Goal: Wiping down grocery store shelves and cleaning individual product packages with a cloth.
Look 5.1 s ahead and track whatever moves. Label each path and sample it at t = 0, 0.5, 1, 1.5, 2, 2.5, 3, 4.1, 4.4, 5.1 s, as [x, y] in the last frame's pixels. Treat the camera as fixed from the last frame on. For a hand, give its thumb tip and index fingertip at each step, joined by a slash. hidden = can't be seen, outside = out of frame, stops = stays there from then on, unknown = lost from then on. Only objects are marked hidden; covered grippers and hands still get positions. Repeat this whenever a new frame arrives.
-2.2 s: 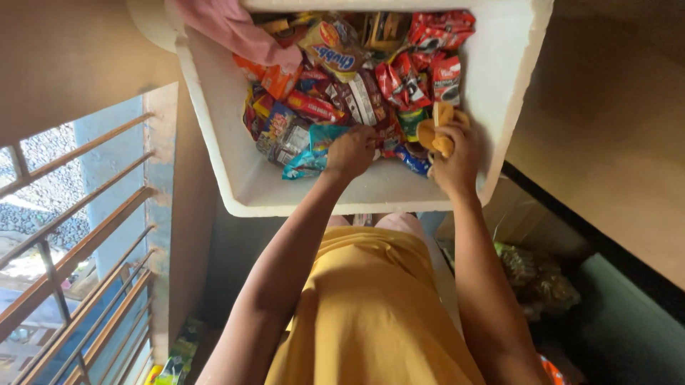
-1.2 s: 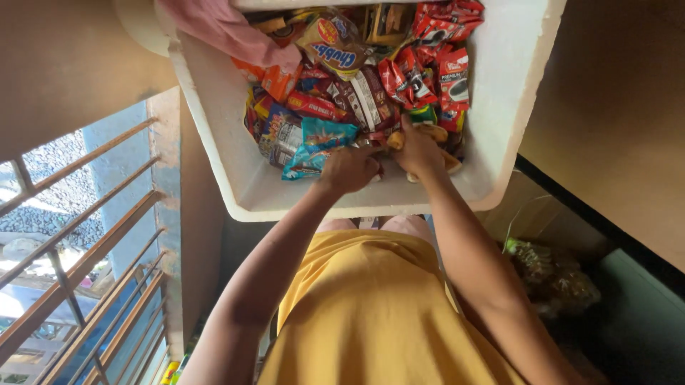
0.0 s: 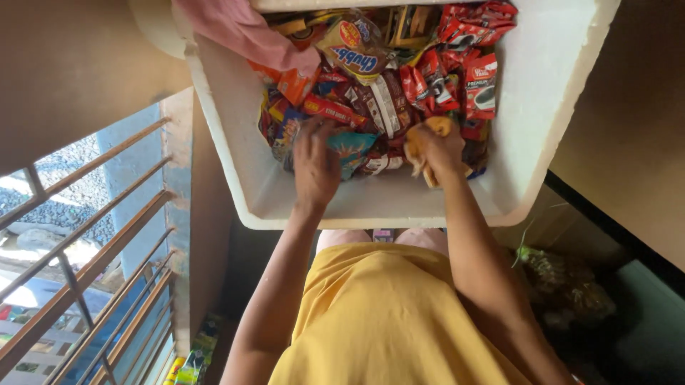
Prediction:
orange cleaning cloth: [430, 141] [413, 159] [473, 115] [433, 165] [501, 283] hidden hidden hidden hidden hidden
red coffee sachet: [439, 81] [439, 81] [428, 103] [418, 123] [349, 159] hidden hidden hidden hidden hidden
red coffee sachet: [415, 88] [396, 74] [405, 80] [409, 114] stops
green Datu Puti pouch: hidden [443, 110] [466, 108] stops
left hand: [333, 149]/[326, 125] [425, 115]/[427, 83] [418, 106]/[423, 90] [404, 133]/[390, 108] [341, 134]/[347, 118] unknown
right hand: [421, 126]/[427, 123] [390, 150]/[407, 122] [474, 111]/[494, 96] [432, 135]/[430, 122] [559, 267]/[516, 203] unknown

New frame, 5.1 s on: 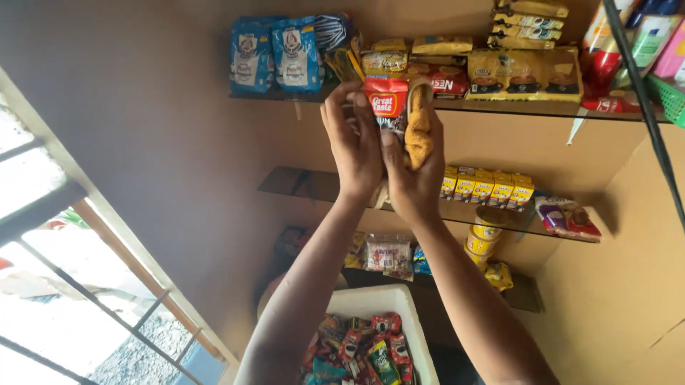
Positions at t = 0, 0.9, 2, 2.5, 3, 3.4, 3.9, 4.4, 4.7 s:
orange cleaning cloth: [418, 128] [357, 150] [372, 170] [428, 173] [469, 213] [463, 240] [459, 241] [441, 236] [438, 237]
red coffee sachet: [386, 107] [342, 105] [335, 126] [381, 165] [431, 203] [429, 225] [418, 223] stops
left hand: [359, 99]/[368, 90] [315, 115]/[340, 100] [327, 132]/[317, 120] [359, 170]/[359, 172] [405, 206]/[407, 209] [409, 226]/[412, 228] [401, 227]/[398, 228] [417, 232]/[406, 219] [416, 235]/[406, 217]
right hand: [392, 131]/[422, 96] [350, 171]/[349, 144] [351, 162]/[366, 139] [411, 169]/[418, 155] [454, 202]/[462, 195] [446, 234]/[457, 225] [447, 233]/[455, 227] [434, 238]/[438, 221] [431, 240]/[435, 225]

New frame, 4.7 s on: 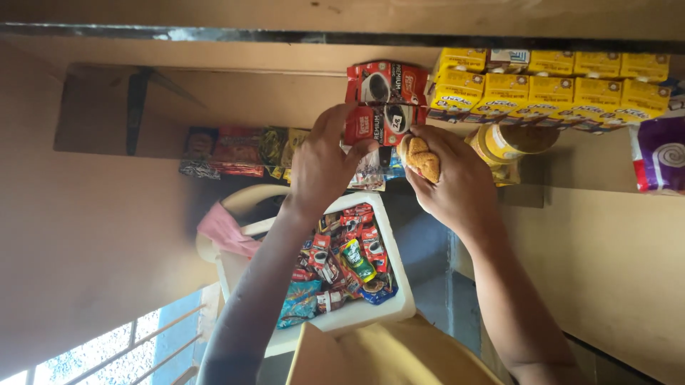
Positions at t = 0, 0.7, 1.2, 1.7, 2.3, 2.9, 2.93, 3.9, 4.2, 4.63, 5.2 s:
orange cleaning cloth: [421, 158] [413, 162] [403, 199] [360, 256] [351, 249] [336, 263] [332, 263] hidden hidden hidden hidden
red coffee sachet: [384, 124] [368, 180] outside stops
red coffee sachet: [319, 253] [319, 253] [319, 253] [319, 253] [313, 245] [309, 260] [305, 259] hidden hidden hidden hidden
left hand: [377, 144]/[354, 103] [375, 153]/[367, 122] [351, 192]/[341, 167] [302, 272]/[303, 266] [323, 256]/[313, 244] [328, 267]/[315, 261] [325, 267]/[312, 260] unknown
right hand: [407, 162]/[415, 129] [405, 166]/[412, 130] [383, 197]/[394, 175] [348, 250]/[356, 233] [346, 242]/[353, 233] [327, 254]/[329, 242] [326, 254]/[327, 243] unknown

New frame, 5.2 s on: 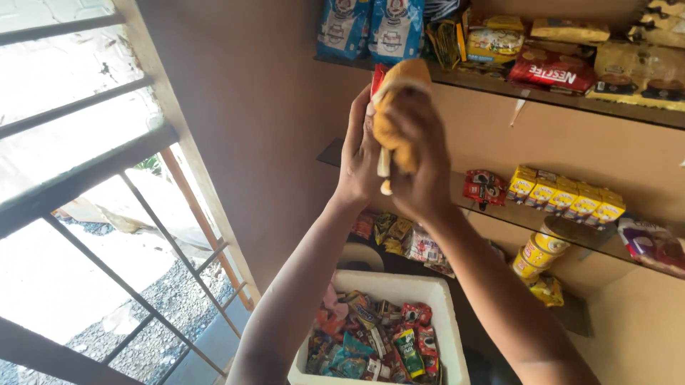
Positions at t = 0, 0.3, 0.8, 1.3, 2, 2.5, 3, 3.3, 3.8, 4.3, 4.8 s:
orange cleaning cloth: [398, 115] [420, 112] [422, 117] [415, 114] [438, 131] [423, 124] [428, 112] [428, 133] [424, 140] [440, 197] [491, 261]
red coffee sachet: [379, 83] [388, 110] [384, 87] [379, 92] [407, 111] [401, 105] [397, 100] [395, 123] [400, 125] [394, 164] [453, 235]
left hand: [371, 115]/[384, 89] [369, 112]/[385, 93] [377, 103]/[393, 83] [373, 114]/[385, 95] [395, 117]/[395, 103] [395, 129]/[399, 116] [397, 123]/[403, 107] [384, 121]/[399, 117] [394, 134]/[404, 130] [375, 162]/[372, 155] [427, 239]/[430, 241]
right hand: [395, 141]/[412, 100] [410, 124]/[424, 90] [410, 141]/[423, 112] [413, 126]/[431, 88] [431, 127]/[443, 109] [418, 139]/[429, 113] [410, 140]/[422, 108] [427, 129]/[434, 104] [421, 143]/[428, 122] [431, 189]/[437, 176] [487, 246]/[491, 233]

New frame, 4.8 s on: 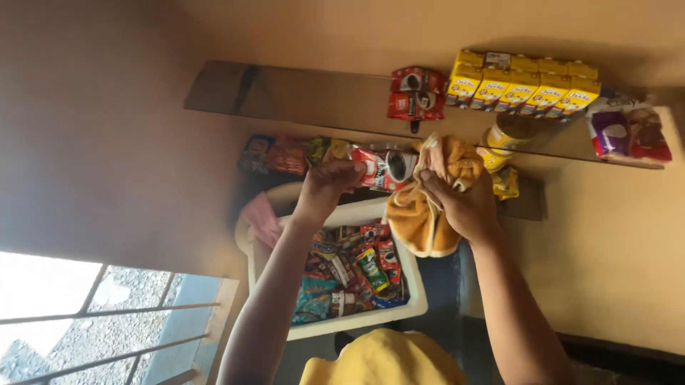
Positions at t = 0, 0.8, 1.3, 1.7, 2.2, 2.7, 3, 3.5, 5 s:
orange cleaning cloth: [433, 192] [485, 102] [475, 114] [535, 105] [471, 100] [400, 267] [392, 278] [393, 269] [316, 146]
red coffee sachet: [383, 168] [447, 50] [451, 53] [457, 46] outside stops
red coffee sachet: [387, 257] [387, 257] [387, 257] [387, 257] [387, 257] [387, 257] [387, 257] [387, 252] [294, 113]
left hand: [357, 168]/[362, 168] [403, 77]/[409, 86] [413, 81]/[406, 74] [434, 88]/[433, 73] [392, 131]/[395, 119] [363, 264]/[363, 259] [385, 286]/[385, 285] [397, 282]/[391, 284] [285, 150]/[305, 101]
right hand: [427, 174]/[433, 152] [479, 91]/[483, 71] [475, 104]/[458, 78] [470, 100]/[457, 79] [459, 107]/[463, 80] [395, 269]/[398, 248] [397, 284]/[391, 262] [395, 278]/[394, 255] [320, 168]/[327, 124]

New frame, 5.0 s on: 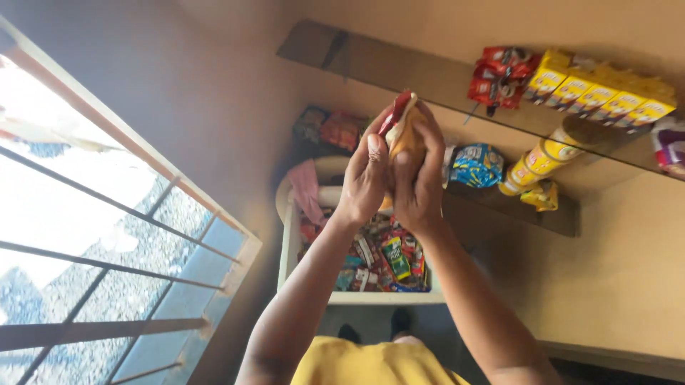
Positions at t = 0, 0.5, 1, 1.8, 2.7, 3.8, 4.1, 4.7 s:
orange cleaning cloth: [402, 139] [456, 23] outside outside outside [445, 76] [460, 133] [476, 144]
red coffee sachet: [396, 111] outside outside outside [412, 65] outside [411, 48] [434, 117]
left hand: [375, 138]/[393, 107] [386, 4]/outside outside outside outside [408, 22]/outside [389, 42]/outside [412, 100]/[416, 98]
right hand: [404, 155]/[412, 126] [438, 85]/[456, 17] [448, 56]/outside [473, 47]/outside [441, 9]/outside [431, 91]/[440, 28] [472, 71]/[499, 34] [460, 123]/[480, 104]

